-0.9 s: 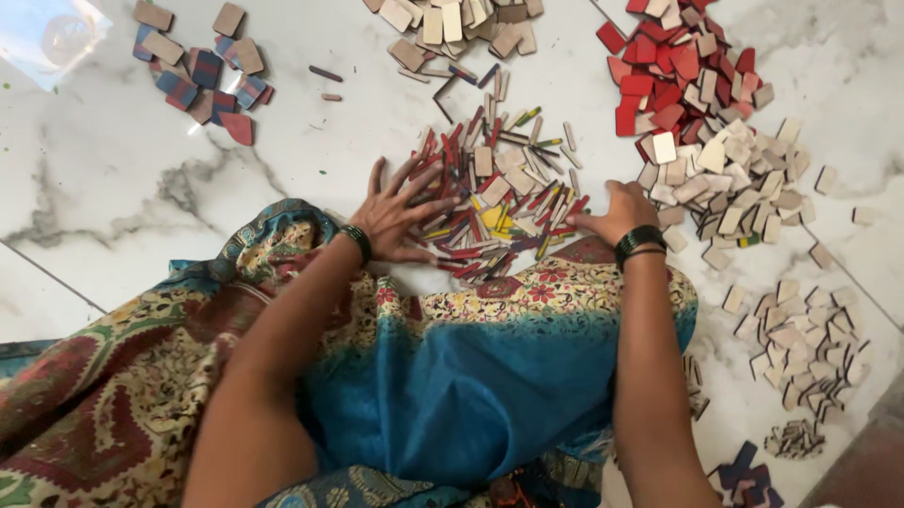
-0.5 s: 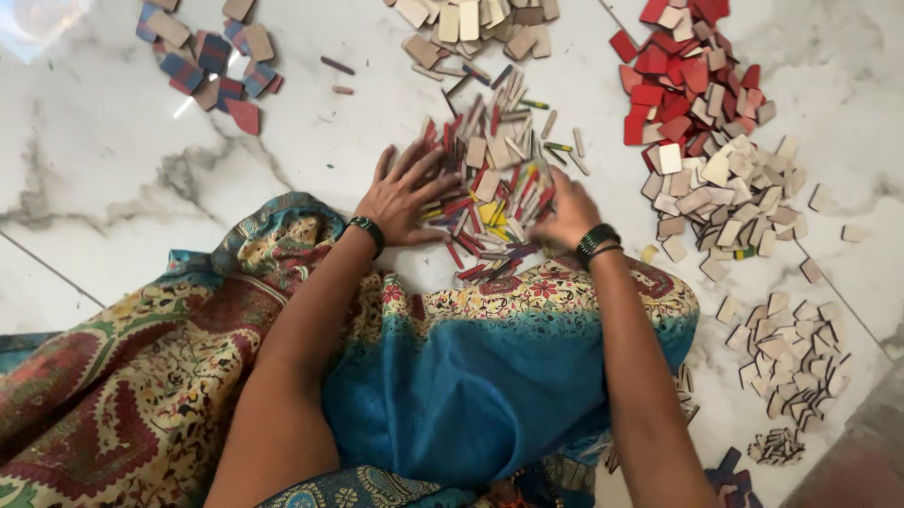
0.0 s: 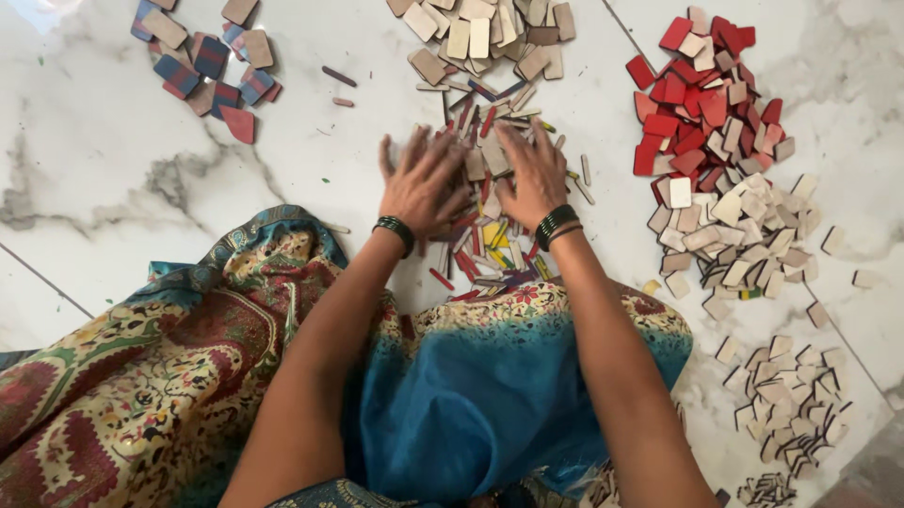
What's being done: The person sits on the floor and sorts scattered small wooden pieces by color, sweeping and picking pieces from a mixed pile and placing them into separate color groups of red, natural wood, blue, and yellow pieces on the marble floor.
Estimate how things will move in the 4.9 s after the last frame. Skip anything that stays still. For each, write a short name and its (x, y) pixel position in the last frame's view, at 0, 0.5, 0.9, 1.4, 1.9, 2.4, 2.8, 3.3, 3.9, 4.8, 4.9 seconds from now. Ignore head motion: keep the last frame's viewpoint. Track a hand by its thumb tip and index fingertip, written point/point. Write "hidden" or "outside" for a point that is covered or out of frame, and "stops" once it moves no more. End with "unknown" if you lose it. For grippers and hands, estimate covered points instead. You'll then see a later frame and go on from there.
left hand: (464, 190)/(464, 145) (477, 202)/(471, 165) (478, 191)/(476, 165) (457, 168)/(450, 162) (453, 160)/(440, 159) (450, 158)/(448, 148) (452, 157)/(456, 142) (427, 39)/outside (427, 139)/(429, 120) (355, 116)/(346, 82) (334, 111)/(328, 76)
right hand: (504, 182)/(501, 125) (498, 190)/(504, 136) (501, 192)/(498, 147) (540, 148)/(527, 141) (490, 192)/(489, 167) (492, 187)/(498, 169) (539, 163)/(536, 145) (557, 137)/(557, 127) (544, 144)/(545, 133) stops

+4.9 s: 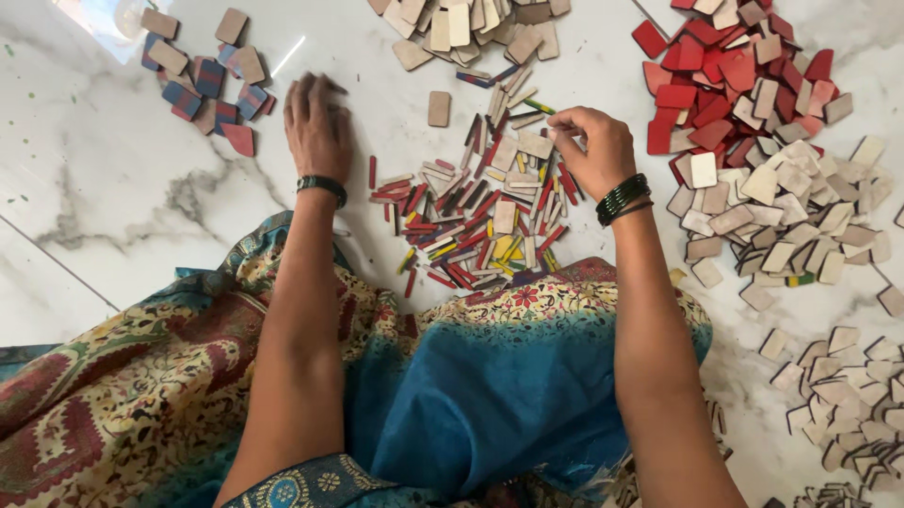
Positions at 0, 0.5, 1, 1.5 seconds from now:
left hand: (342, 116)/(331, 82) (450, 135)/(440, 100) (422, 108)/(422, 89) (507, 159)/(510, 123)
right hand: (553, 133)/(553, 121) (550, 142)/(549, 130) (543, 137)/(543, 126) (612, 82)/(580, 71)

